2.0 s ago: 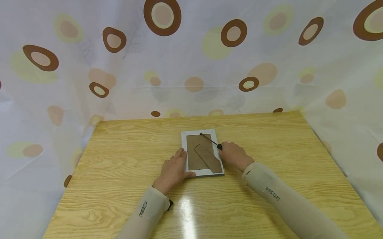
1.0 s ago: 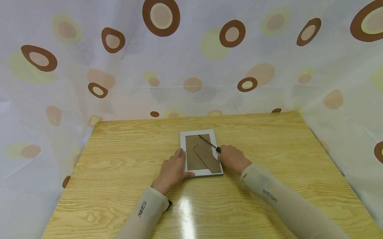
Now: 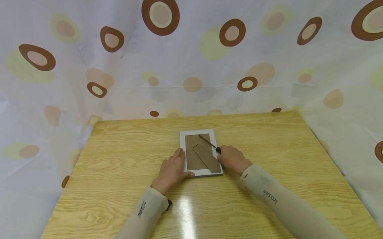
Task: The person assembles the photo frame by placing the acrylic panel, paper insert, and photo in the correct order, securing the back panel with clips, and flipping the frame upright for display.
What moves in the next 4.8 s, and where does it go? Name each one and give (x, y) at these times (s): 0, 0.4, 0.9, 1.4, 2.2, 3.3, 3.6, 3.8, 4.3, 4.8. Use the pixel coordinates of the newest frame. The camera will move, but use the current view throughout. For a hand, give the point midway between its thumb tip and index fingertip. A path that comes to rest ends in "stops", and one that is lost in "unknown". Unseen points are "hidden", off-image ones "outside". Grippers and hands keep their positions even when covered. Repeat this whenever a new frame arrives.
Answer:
black-handled screwdriver: (215, 148) (216, 147) (214, 151) (210, 158) (206, 162) stops
right hand: (224, 155) (225, 155) (223, 157) (219, 164) (216, 166) stops

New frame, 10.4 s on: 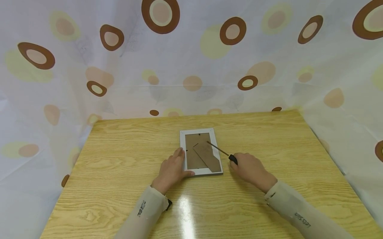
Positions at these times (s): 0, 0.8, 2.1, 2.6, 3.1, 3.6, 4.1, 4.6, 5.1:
black-handled screwdriver: (229, 156) (233, 161) (233, 162) (233, 162) (232, 163) (232, 163) (230, 165) (230, 164) (233, 162)
right hand: (238, 163) (242, 167) (241, 169) (241, 169) (241, 170) (242, 170) (240, 171) (239, 171) (242, 167)

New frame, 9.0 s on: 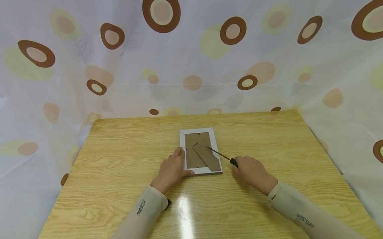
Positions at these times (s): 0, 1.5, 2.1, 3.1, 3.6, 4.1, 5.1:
black-handled screwdriver: (230, 159) (224, 175) stops
right hand: (239, 166) (235, 179) stops

